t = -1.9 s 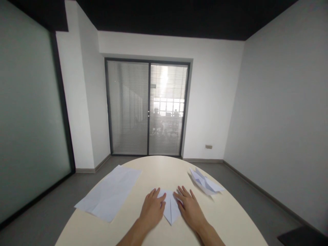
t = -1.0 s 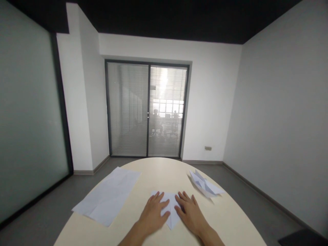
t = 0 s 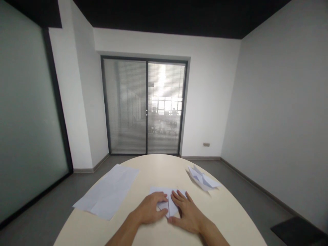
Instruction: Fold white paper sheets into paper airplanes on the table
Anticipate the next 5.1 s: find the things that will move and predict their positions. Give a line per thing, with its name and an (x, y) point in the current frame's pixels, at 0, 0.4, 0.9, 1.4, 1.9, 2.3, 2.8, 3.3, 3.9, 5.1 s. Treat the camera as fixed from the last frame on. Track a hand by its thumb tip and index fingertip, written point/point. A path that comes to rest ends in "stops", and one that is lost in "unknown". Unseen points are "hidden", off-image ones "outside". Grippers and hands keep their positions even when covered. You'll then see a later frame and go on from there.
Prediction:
left hand: (165, 212)/(168, 201) (166, 211)/(169, 199) (165, 206)/(168, 201) (162, 207)/(164, 191) (163, 207)/(168, 192) (162, 201)/(168, 192) (163, 201)/(166, 201) (166, 202)/(165, 194) (165, 203)/(164, 191) (165, 204)/(167, 194)
right hand: (171, 222)/(170, 195) (172, 214)/(170, 196) (178, 201)/(179, 188) (178, 207)/(176, 189) (177, 206)/(174, 192) (180, 201)/(175, 200) (171, 208)/(165, 197) (170, 208)/(169, 194) (166, 215)/(165, 195) (168, 216)/(166, 195)

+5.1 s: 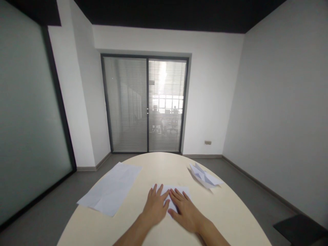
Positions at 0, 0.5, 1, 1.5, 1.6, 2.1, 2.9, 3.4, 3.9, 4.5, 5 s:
folded white paper: (171, 199) (170, 199) (171, 198) (171, 198) (171, 198) (172, 198) (171, 196) (173, 194) (173, 190) (172, 191) (171, 197)
left hand: (167, 200)/(169, 190) (168, 199)/(169, 190) (169, 201)/(168, 189) (169, 200)/(165, 188) (167, 199)/(164, 188) (167, 201)/(164, 187) (168, 199)/(163, 186) (172, 205)/(173, 193) (164, 190)/(166, 191) (159, 184)/(158, 181) (158, 192)/(158, 188)
right hand: (170, 211)/(168, 192) (170, 211)/(168, 191) (168, 209)/(171, 190) (174, 199)/(177, 188) (175, 198)/(177, 188) (178, 198)/(182, 186) (173, 211)/(170, 196) (177, 205)/(172, 197) (180, 192)/(178, 186) (184, 185)/(184, 180) (185, 194)/(179, 189)

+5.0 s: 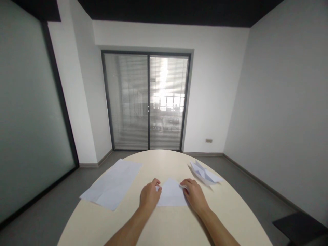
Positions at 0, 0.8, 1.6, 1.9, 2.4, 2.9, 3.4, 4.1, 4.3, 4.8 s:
folded white paper: (172, 193) (173, 190) (168, 185) (167, 185) (167, 185) (167, 184) (166, 184) (167, 186) (168, 187) (174, 188)
left hand: (159, 188)/(159, 184) (171, 195)/(172, 195) (171, 200)/(171, 191) (171, 199)/(172, 193) (170, 198)/(172, 191) (169, 197)/(171, 191) (169, 195)/(169, 195) (174, 203)/(175, 198) (173, 203)/(177, 198) (169, 199)/(171, 191)
right hand: (186, 190)/(180, 186) (181, 190)/(177, 190) (178, 194)/(174, 194) (175, 199)/(174, 196) (178, 200)/(174, 195) (176, 196)/(174, 196) (176, 199)/(173, 197) (181, 191)/(178, 190) (180, 191)/(177, 192) (182, 192)/(183, 184)

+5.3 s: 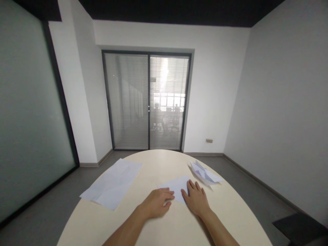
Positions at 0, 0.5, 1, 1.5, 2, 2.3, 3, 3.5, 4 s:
folded white paper: (177, 189) (178, 189) (177, 190) (174, 190) (173, 192) stops
left hand: (169, 204)/(176, 200) (170, 199)/(175, 201) (167, 194)/(171, 191) (160, 189)/(162, 189) (157, 185)/(159, 187) (155, 185)/(156, 184) (155, 186)/(155, 178) (155, 186)/(156, 180) (155, 186)/(157, 179)
right hand: (183, 191)/(187, 182) (185, 190)/(187, 183) (182, 191)/(185, 183) (181, 192)/(183, 186) (186, 188)/(184, 191) (189, 190)/(185, 188) (189, 192)/(185, 182) stops

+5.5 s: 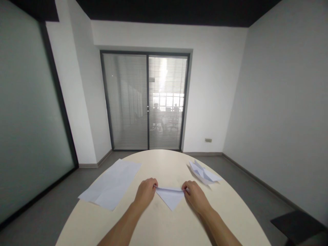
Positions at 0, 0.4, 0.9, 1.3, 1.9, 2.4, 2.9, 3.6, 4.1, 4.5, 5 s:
folded white paper: (171, 196) (171, 196) (173, 194) (175, 191) (175, 190) (174, 189) (171, 182) stops
left hand: (152, 187)/(157, 188) (153, 188)/(159, 189) (156, 190)/(161, 190) (162, 192)/(164, 192) (163, 190)/(165, 191) (159, 187)/(161, 188) (157, 185)/(158, 184) (156, 186)/(156, 188) (156, 186)/(158, 187) (156, 189)/(160, 190) (160, 190)/(160, 190)
right hand: (188, 192)/(182, 191) (188, 195)/(181, 192) (181, 192)/(183, 194) (177, 195)/(182, 185) (177, 198)/(180, 185) (176, 196)/(178, 185) (186, 187)/(184, 187) (188, 188)/(187, 179) (188, 189)/(186, 181) (188, 189)/(184, 185) (187, 190)/(182, 187)

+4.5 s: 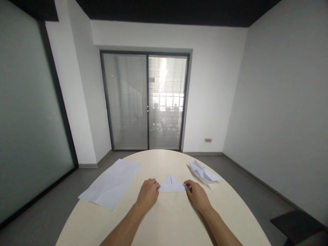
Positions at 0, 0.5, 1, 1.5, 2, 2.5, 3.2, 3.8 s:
left hand: (156, 189)/(160, 190) (161, 190)/(161, 190) (158, 187)/(160, 190) (159, 185)/(161, 188) (160, 186)/(163, 186) (157, 185)/(161, 183) (165, 190)/(165, 185) (165, 194)/(167, 193)
right hand: (188, 188)/(184, 185) (187, 190)/(183, 187) (175, 199)/(176, 184) (178, 192)/(177, 183) (180, 190)/(178, 184) (181, 191)/(176, 183) (175, 198)/(175, 185) (177, 195)/(181, 181)

